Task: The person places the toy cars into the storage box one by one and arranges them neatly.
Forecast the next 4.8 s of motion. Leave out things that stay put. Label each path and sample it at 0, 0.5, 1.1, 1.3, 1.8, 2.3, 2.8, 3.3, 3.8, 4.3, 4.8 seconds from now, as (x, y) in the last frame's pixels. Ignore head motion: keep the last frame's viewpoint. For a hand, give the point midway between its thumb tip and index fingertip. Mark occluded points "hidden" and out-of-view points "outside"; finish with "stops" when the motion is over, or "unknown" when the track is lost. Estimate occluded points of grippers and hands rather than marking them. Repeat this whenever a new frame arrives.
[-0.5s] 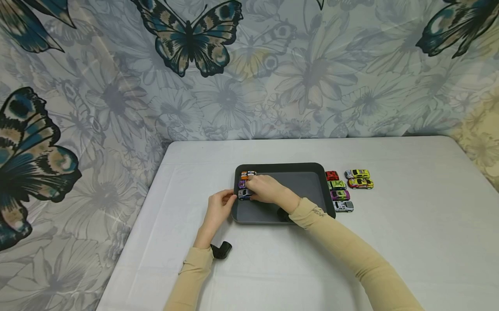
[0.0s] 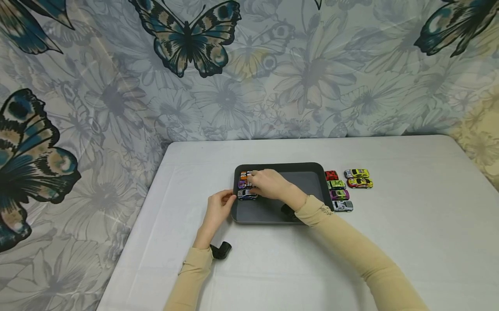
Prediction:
yellow toy car with red trim: (360, 182) (360, 182) (360, 182) (360, 182) (360, 182) (360, 182) (360, 182) (360, 182) (359, 180) (354, 171) (336, 167)
right hand: (258, 189) (284, 174) (338, 169) (351, 173) (370, 180) (374, 183) (374, 183) (374, 184) (374, 183) (369, 173) (349, 169)

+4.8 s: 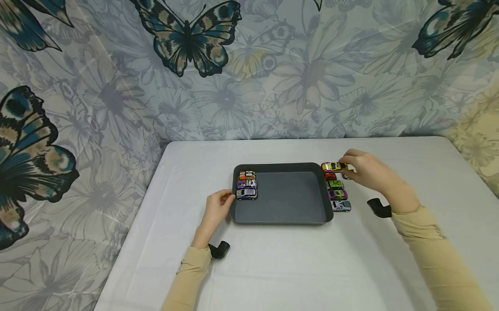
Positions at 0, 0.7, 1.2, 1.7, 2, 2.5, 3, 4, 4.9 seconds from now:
yellow toy car with red trim: (334, 167) (301, 178) (280, 187) (265, 196) (259, 198) (251, 202) (248, 203) stops
right hand: (348, 169) (313, 179) (292, 188) (277, 197) (271, 200) (263, 202) (259, 203) (255, 203) (262, 189)

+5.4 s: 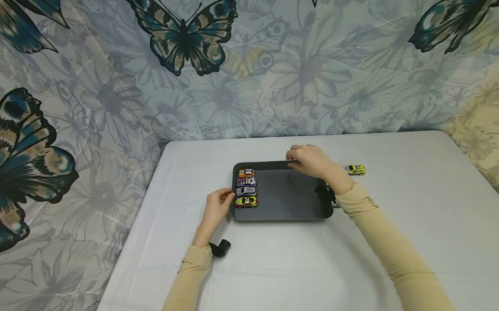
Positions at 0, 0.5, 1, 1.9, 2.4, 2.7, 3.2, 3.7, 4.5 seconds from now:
yellow toy car with silver front: (355, 170) (355, 170) (355, 170) (352, 170) (352, 170) (352, 170) (352, 170) (352, 169) (350, 159)
right hand: (295, 165) (332, 160) (357, 164) (366, 168) (365, 169) (365, 169) (364, 169) (366, 169) (364, 160)

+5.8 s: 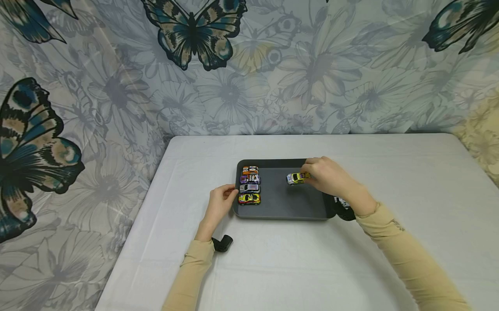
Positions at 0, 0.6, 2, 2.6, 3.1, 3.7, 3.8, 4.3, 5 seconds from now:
yellow toy car with silver front: (299, 178) (277, 195) (250, 210) stops
right hand: (310, 179) (288, 197) (262, 211) (260, 212) (260, 208) (290, 194) (297, 193) (328, 196) (353, 201)

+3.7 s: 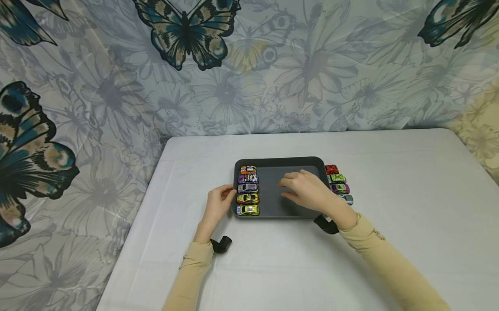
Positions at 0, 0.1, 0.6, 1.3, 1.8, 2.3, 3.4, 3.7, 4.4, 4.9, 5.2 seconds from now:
white and gray toy car: (346, 199) (346, 199) (346, 199) (346, 199) (343, 199) (343, 199) (346, 190) (347, 181) (321, 169) (301, 166) (290, 166)
right hand: (287, 193) (295, 192) (326, 194) (351, 199) (353, 200) (352, 200) (360, 193) (359, 184) (332, 170) (312, 167) (301, 167)

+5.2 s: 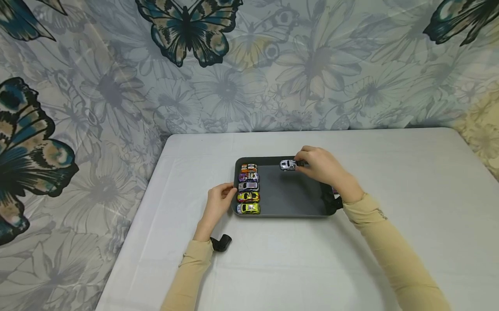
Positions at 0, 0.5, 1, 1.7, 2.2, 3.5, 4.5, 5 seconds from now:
white and gray toy car: (292, 165) (281, 167) (276, 169) stops
right hand: (303, 166) (291, 169) (285, 170) (285, 170) (284, 169) (308, 156) (346, 181) (350, 187)

